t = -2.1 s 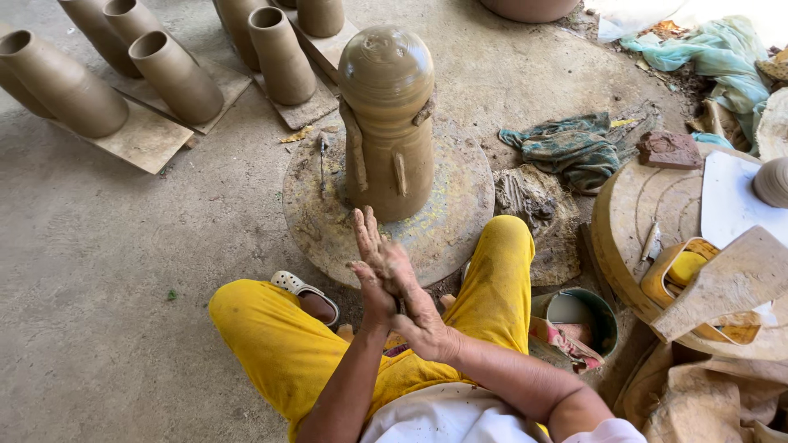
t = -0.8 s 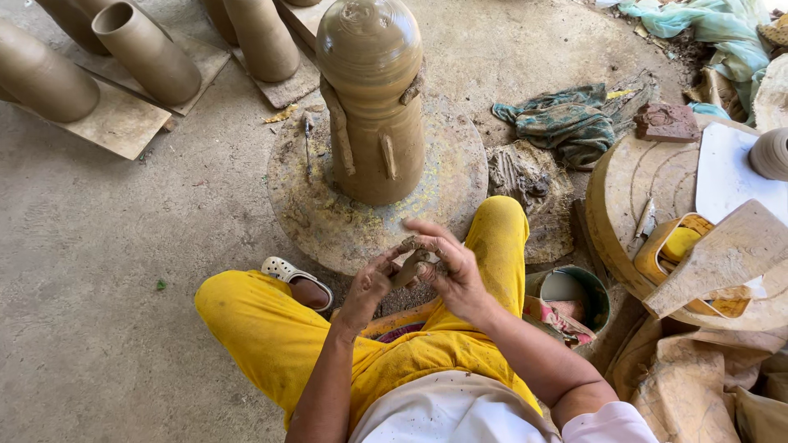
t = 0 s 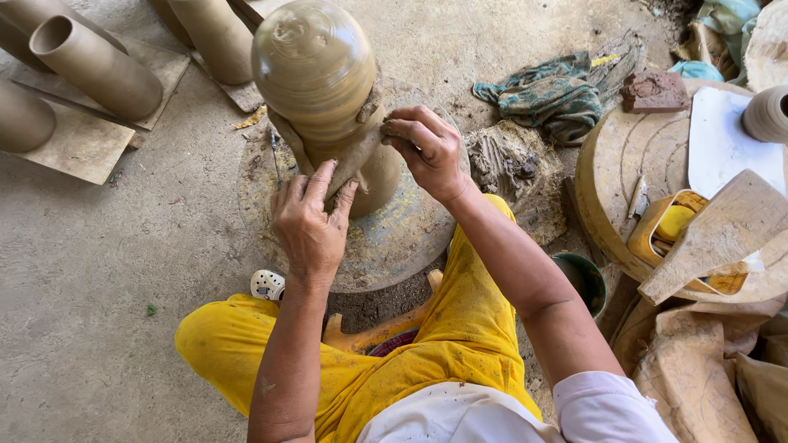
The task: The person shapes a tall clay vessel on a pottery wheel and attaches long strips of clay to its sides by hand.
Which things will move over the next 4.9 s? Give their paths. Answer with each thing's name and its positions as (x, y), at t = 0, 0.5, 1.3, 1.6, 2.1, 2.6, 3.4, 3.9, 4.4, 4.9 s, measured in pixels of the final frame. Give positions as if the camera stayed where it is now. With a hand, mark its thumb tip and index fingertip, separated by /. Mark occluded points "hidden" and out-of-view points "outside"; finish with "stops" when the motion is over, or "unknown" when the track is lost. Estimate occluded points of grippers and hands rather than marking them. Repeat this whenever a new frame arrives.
rolled clay strip: (353, 158) (347, 153) (345, 149) (342, 151) (333, 151) (328, 153) (324, 155) stops
left hand: (354, 188)/(329, 164) (346, 179)/(323, 159) (340, 174)/(315, 156) (335, 173)/(306, 154) (334, 173)/(302, 153) (334, 172)/(301, 154) (327, 170)/(294, 153) (323, 168)/(293, 154) (320, 165)/(290, 153) (317, 165)/(288, 152)
right hand: (384, 138)/(387, 126) (381, 133)/(378, 121) (372, 136)/(395, 61) (366, 131)/(390, 88) (372, 137)/(371, 129) (372, 147)/(366, 134) (363, 158)/(358, 147) (359, 165)/(348, 155) (355, 166)/(341, 154) (351, 168)/(332, 156)

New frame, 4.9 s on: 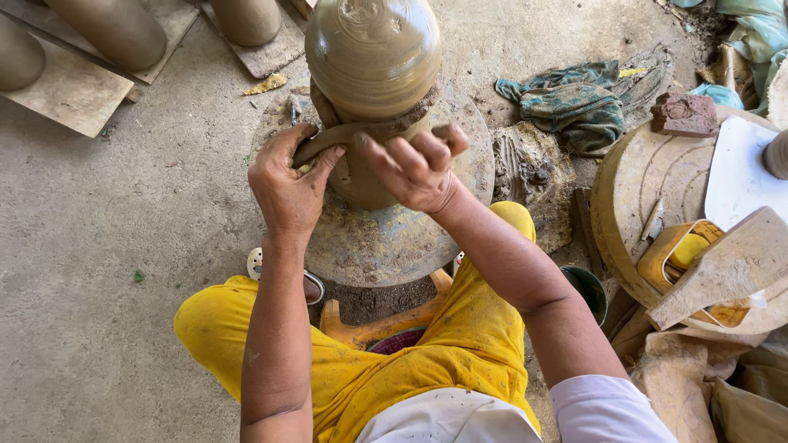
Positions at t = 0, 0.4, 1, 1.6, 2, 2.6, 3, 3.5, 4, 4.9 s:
rolled clay strip: (345, 132) (346, 130) (347, 131) (369, 132) (378, 137) (388, 140) (403, 139) (398, 138) stops
left hand: (340, 145)/(310, 127) (341, 143)/(311, 126) (321, 163)/(303, 140) (348, 190)/(331, 180) (360, 196)/(340, 182) (382, 206)/(361, 192) (398, 212)/(376, 191) (379, 194)/(365, 179) (361, 189)/(352, 174) (361, 178)/(354, 167)
right hand: (376, 154)/(360, 138) (371, 168)/(368, 149) (405, 217)/(433, 195) (446, 173)/(453, 163) (404, 144)/(398, 131) (412, 147)/(406, 133) (423, 136)/(417, 123) (418, 145)/(409, 130) (407, 151)/(398, 139) (393, 172)/(380, 156)

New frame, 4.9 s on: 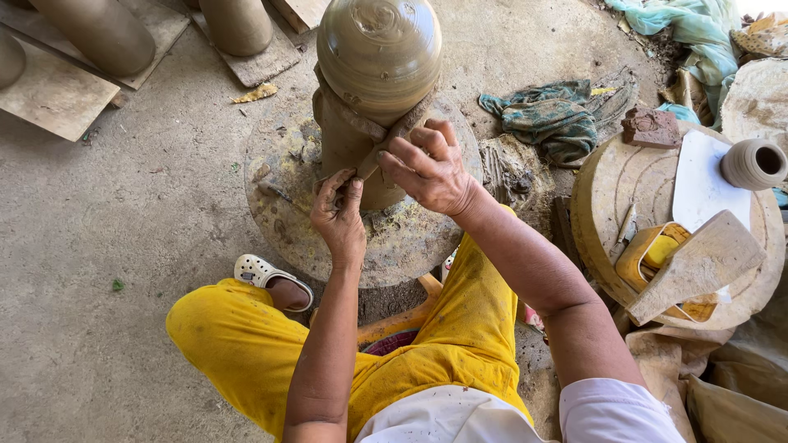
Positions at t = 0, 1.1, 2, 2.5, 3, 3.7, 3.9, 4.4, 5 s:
rolled clay strip: (388, 143) (398, 120) (408, 123) (405, 123) (407, 124) (406, 127) (406, 127) (390, 119) (390, 123)
thin metal knife tool: (284, 199) (284, 199) (284, 199) (284, 199) (284, 199) (361, 257) (395, 243) (447, 216) (456, 209)
left hand: (356, 182)/(350, 171) (296, 255)/(299, 259) (272, 265)/(273, 265) (266, 285)/(270, 264) (280, 264)/(273, 268) (287, 263)/(263, 262) (324, 239)/(322, 225) (393, 195)/(393, 180) (396, 176)/(395, 162)
right hand: (389, 173)/(378, 157) (418, 227)/(421, 216) (419, 133)/(423, 132) (408, 137)/(418, 139) (403, 145)/(414, 147) (380, 257)/(374, 250) (409, 237)/(402, 236) (450, 245)/(448, 224) (448, 240)/(452, 212)

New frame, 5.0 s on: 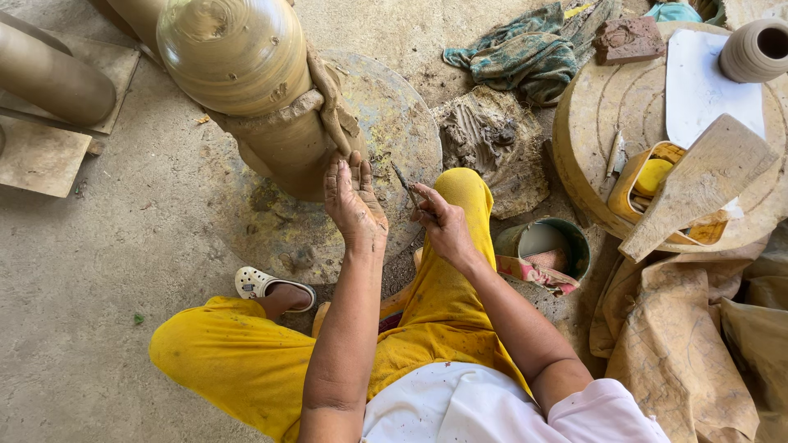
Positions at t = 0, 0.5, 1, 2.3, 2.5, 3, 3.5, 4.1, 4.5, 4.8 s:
thin metal knife tool: (405, 185) hidden hidden (330, 222) (331, 225) (336, 231) (341, 238) stops
left hand: (339, 165)/(336, 151) (396, 183)/(348, 153) (404, 179)/(361, 145) (364, 182)/(346, 159) (360, 184)/(336, 157) (365, 186)/(341, 154) (400, 171)/(353, 134) (365, 168)/(329, 153) (393, 179)/(356, 147) (337, 218)/(318, 195)
right hand: (419, 215)/(415, 186) (387, 210)/(384, 183) (407, 185)/(377, 161) (352, 239)/(347, 206) (404, 231)/(397, 211) (546, 248)/(534, 231) (503, 178)/(503, 175) (357, 202)/(352, 191) (374, 175)/(362, 174) (375, 154)/(368, 150)

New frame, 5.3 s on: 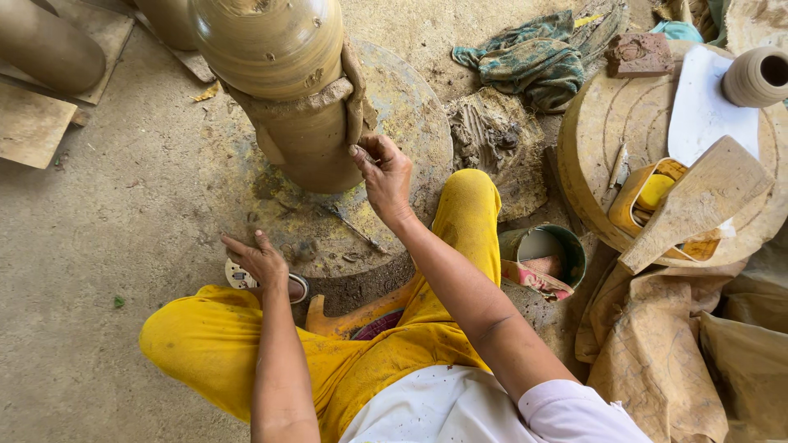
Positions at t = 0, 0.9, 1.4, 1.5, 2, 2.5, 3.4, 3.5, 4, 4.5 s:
rolled clay strip: (356, 105) (356, 102) (357, 98) (356, 95) (356, 98) (357, 100) (350, 112) (350, 112) (340, 110) (341, 106)
left hand: (257, 225)/(215, 235) (263, 226)/(223, 235) (263, 226)/(223, 234) (263, 226)/(223, 233) (261, 225)/(220, 230) (239, 229)/(207, 240) (308, 180)/(227, 165) (311, 166)/(220, 149) (312, 162)/(229, 142) (325, 163)/(223, 153)
right hand: (352, 149)/(359, 147) (352, 138)/(364, 136) (354, 128)/(365, 123) (356, 124)/(367, 120) (358, 119)/(371, 120) (359, 126)/(383, 118) (354, 165)/(421, 88) (368, 173)/(433, 102) (385, 182)/(436, 135) (386, 181)/(436, 136)

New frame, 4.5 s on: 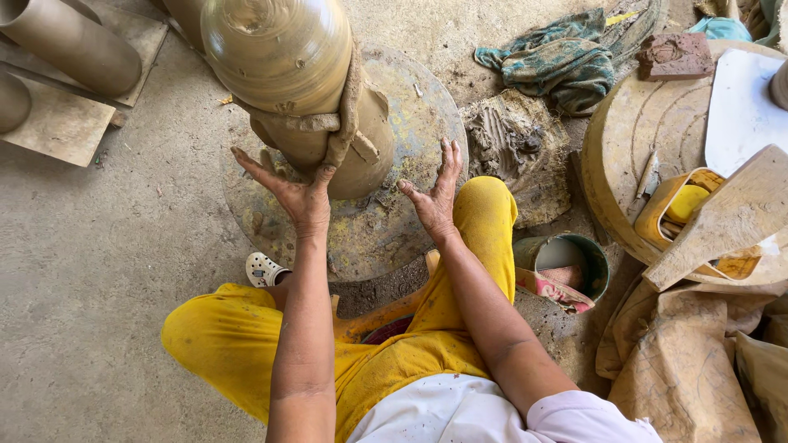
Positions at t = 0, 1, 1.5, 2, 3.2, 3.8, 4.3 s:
rolled clay strip: (347, 113) (343, 107) (345, 98) (342, 93) (336, 118) stops
left hand: (331, 170)/(233, 160) (340, 159)/(225, 157) (341, 142)/(220, 144) (345, 136)/(222, 137) (335, 243)/(296, 229) stops
right hand: (395, 186)/(446, 140) (393, 184)/(443, 139) (401, 179)/(433, 145) (402, 188)/(420, 151) (358, 173)/(403, 98) (353, 174)/(394, 103) (349, 168)/(393, 86)

